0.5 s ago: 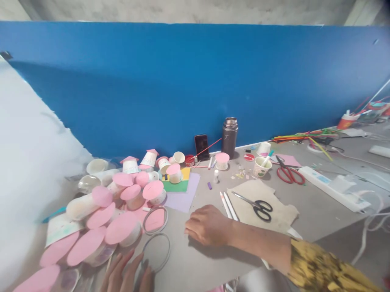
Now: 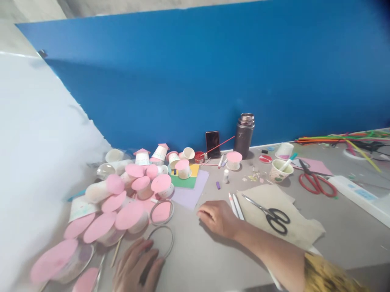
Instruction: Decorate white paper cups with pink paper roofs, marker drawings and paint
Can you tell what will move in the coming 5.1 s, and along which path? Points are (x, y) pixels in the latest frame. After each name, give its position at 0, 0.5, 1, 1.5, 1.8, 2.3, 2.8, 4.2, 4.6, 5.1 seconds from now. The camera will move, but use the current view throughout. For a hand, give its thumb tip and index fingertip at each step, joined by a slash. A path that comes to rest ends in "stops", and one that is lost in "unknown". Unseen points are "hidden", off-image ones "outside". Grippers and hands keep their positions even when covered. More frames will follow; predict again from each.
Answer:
larger silver ring: (160, 243) (160, 242) (168, 229) hidden hidden hidden (168, 253) (199, 242) (210, 237) (210, 237)
smaller silver ring: (161, 212) (161, 212) (161, 212) (161, 212) (161, 212) (161, 212) (161, 212) (161, 212) (162, 215) (153, 222)
left hand: (155, 258)/(154, 252) (159, 257)/(154, 265) (164, 247)/(162, 252) (173, 246)/(176, 238) (167, 246)/(171, 248) (185, 236)/(188, 239) (221, 274)/(229, 264) (195, 259)/(198, 263) (165, 234)/(170, 224) (158, 234)/(161, 234)
right hand: (199, 212)/(199, 221) (204, 207)/(203, 215) (204, 205)/(204, 211) (204, 206)/(204, 211) (204, 205)/(203, 211) (204, 211)/(204, 216) (239, 213)/(235, 216) (200, 211)/(199, 214) (199, 216)/(200, 217) (200, 216)/(200, 219)

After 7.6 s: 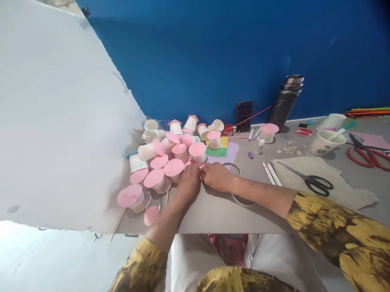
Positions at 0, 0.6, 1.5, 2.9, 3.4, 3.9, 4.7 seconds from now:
left hand: (195, 172)/(198, 175) (193, 172)/(197, 174) (196, 172)/(200, 169) (202, 175)/(202, 167) stops

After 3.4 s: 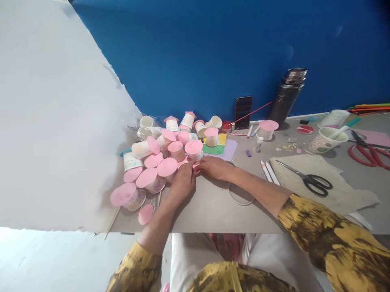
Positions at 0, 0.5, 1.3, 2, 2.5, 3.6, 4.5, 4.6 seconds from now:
large pink paper sheet: (196, 170) (198, 172) (197, 171) (196, 170) (196, 170) (200, 186) (226, 202) (227, 202)
left hand: (193, 170)/(197, 161) (194, 171)/(197, 163) (193, 171)/(197, 163) (194, 173)/(199, 165) (194, 172)/(198, 165) (194, 170)/(198, 174) stops
right hand: (198, 172)/(196, 173) (202, 171)/(200, 174) (198, 172)/(197, 170) (196, 169)/(197, 169) (199, 174)/(197, 171) (223, 202)/(223, 206) (271, 218)/(273, 231) (275, 217)/(275, 227)

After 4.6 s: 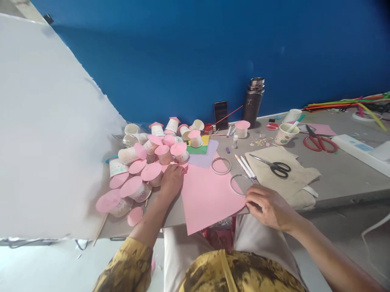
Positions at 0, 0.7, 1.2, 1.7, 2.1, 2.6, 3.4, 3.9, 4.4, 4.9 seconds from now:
larger silver ring: (242, 185) (241, 185) (236, 183) (231, 183) (233, 185) (237, 186) (237, 186) stops
large pink paper sheet: (210, 194) (211, 185) stops
white marker with pink tip: (243, 165) (243, 165) (243, 165) (243, 165) (243, 165) (243, 165) (243, 165) (240, 161) (242, 157) (256, 167)
left hand: (182, 170)/(184, 172) (219, 222)/(209, 191) (215, 212)/(209, 188) (210, 199)/(212, 191) (227, 194)/(230, 196) (227, 196)/(230, 197) (227, 197)/(230, 191) (235, 196)/(235, 181) (235, 198)/(232, 178) (236, 198)/(229, 172)
right hand: (248, 200)/(249, 208) (246, 193)/(244, 195) (241, 193)/(238, 196) (255, 186)/(247, 189) (266, 183)/(255, 187) (275, 183)/(263, 187) (273, 170)/(267, 176) (246, 172)/(246, 172) (249, 166)/(244, 158) (256, 168)/(251, 167)

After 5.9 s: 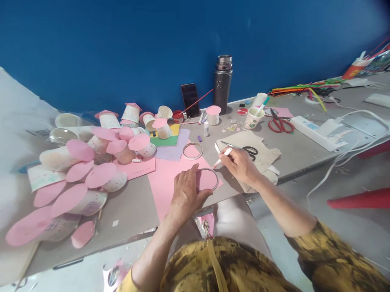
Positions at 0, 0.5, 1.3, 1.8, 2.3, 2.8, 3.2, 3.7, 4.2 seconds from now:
white marker with pink tip: (222, 157) (234, 182) (220, 154) (230, 153) (215, 159) (193, 166) (190, 171) (189, 162) (214, 150)
left hand: (208, 189)/(199, 165) (208, 188)/(200, 166) (209, 190)/(207, 182) (207, 188)/(207, 184) (241, 205)/(222, 179) (241, 199)/(222, 175) (239, 198)/(223, 176) stops
right hand: (219, 155)/(223, 164) (232, 180)/(230, 184) (219, 151)/(220, 155) (228, 150)/(229, 154) (211, 157)/(214, 159) (187, 165)/(196, 168) (184, 170)/(193, 173) (185, 159)/(192, 164) (210, 145)/(217, 153)

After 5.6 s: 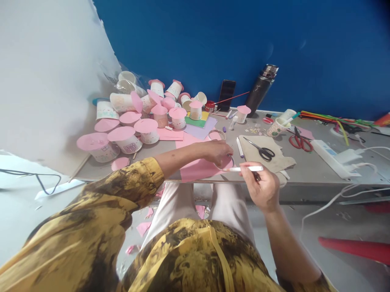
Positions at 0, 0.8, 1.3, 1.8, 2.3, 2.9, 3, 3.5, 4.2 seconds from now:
larger silver ring: (224, 162) (225, 163) (225, 163) (224, 163) (225, 162) (168, 156) (169, 151) (166, 148) (166, 148)
white marker with pink tip: (243, 169) (212, 174) (228, 183) (248, 177) (266, 172) (248, 149) (244, 146) (235, 133) (252, 138)
left hand: (220, 166)/(230, 158) (218, 164)/(228, 161) (219, 165)/(229, 160) (219, 164)/(228, 158) (224, 169)/(235, 153) (168, 160)/(171, 142) (168, 157)/(171, 143) (186, 181)/(193, 173) (218, 153)/(215, 163)
right hand: (242, 168)/(239, 168) (213, 174)/(209, 170) (225, 181)/(223, 179) (246, 176)/(243, 175) (269, 171)/(265, 170) (253, 158)/(251, 154) (247, 153)/(245, 149) (240, 138)/(237, 137) (263, 142)/(259, 140)

